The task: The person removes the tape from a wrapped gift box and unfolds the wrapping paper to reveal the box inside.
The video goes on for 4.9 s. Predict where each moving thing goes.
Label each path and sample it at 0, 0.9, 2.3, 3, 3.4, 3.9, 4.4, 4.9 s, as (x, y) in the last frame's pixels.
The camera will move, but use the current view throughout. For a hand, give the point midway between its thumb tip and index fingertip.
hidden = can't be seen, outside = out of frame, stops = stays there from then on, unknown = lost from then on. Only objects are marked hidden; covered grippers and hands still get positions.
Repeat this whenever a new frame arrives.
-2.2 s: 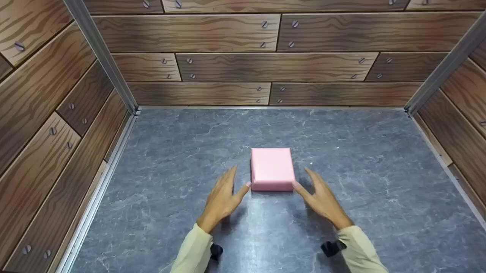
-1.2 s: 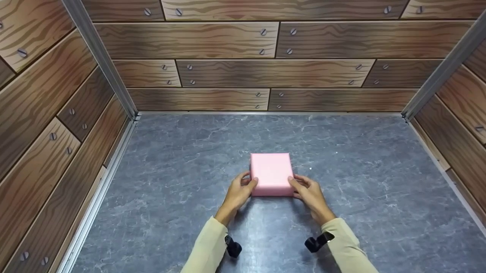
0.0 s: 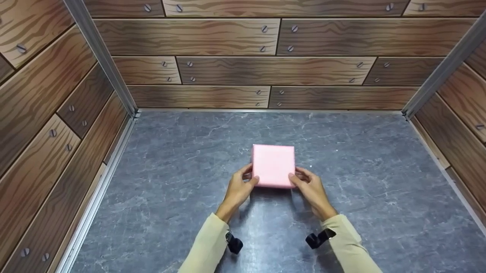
pink wrapped gift box: (273, 166) (274, 166) (274, 167) (274, 171) (275, 173) (273, 175) stops
left hand: (263, 173) (262, 171) (256, 169) (257, 171) (258, 169) (260, 171) (262, 179) (261, 183)

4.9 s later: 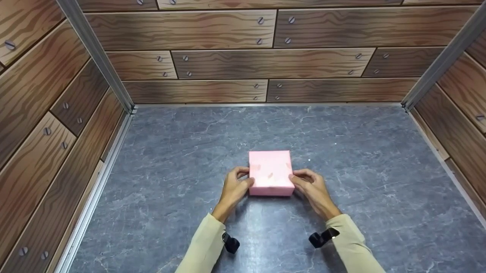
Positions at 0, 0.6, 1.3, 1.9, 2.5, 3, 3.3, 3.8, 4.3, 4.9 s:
left hand: (259, 178) (261, 176) (262, 173) (279, 177) stops
right hand: (295, 178) (296, 179) (298, 178) (293, 172) (292, 170) (293, 169) (294, 169) (297, 168) (299, 169) (301, 169)

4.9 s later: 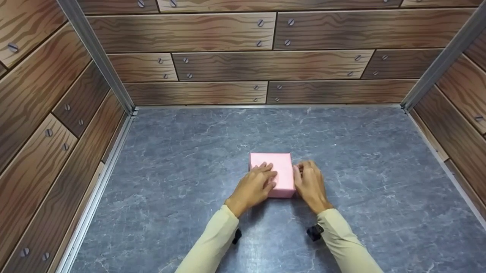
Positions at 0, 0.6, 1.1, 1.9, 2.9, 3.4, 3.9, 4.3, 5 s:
right hand: (301, 170) (303, 171) (305, 171) (310, 171) (309, 174) (295, 186) (295, 189) (295, 186) (292, 180)

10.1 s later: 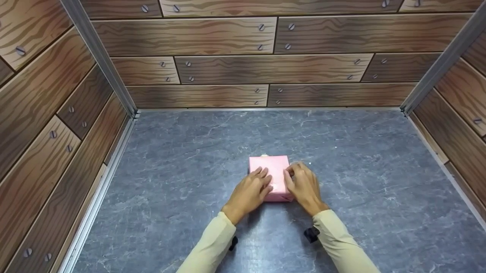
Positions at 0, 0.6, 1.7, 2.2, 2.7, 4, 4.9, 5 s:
right hand: (292, 174) (295, 174) (302, 174) (305, 175) (305, 176) (310, 177) stops

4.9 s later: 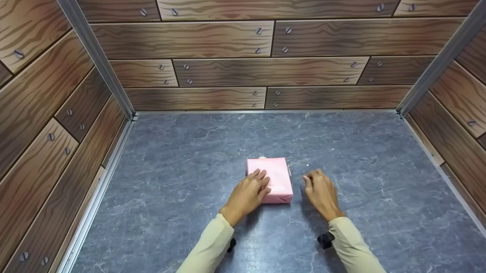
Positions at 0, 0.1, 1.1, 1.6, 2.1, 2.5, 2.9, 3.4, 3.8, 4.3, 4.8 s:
right hand: (310, 180) (310, 179) (286, 193) (285, 194) (286, 193) (287, 192) (287, 191) (286, 188) (288, 182) stops

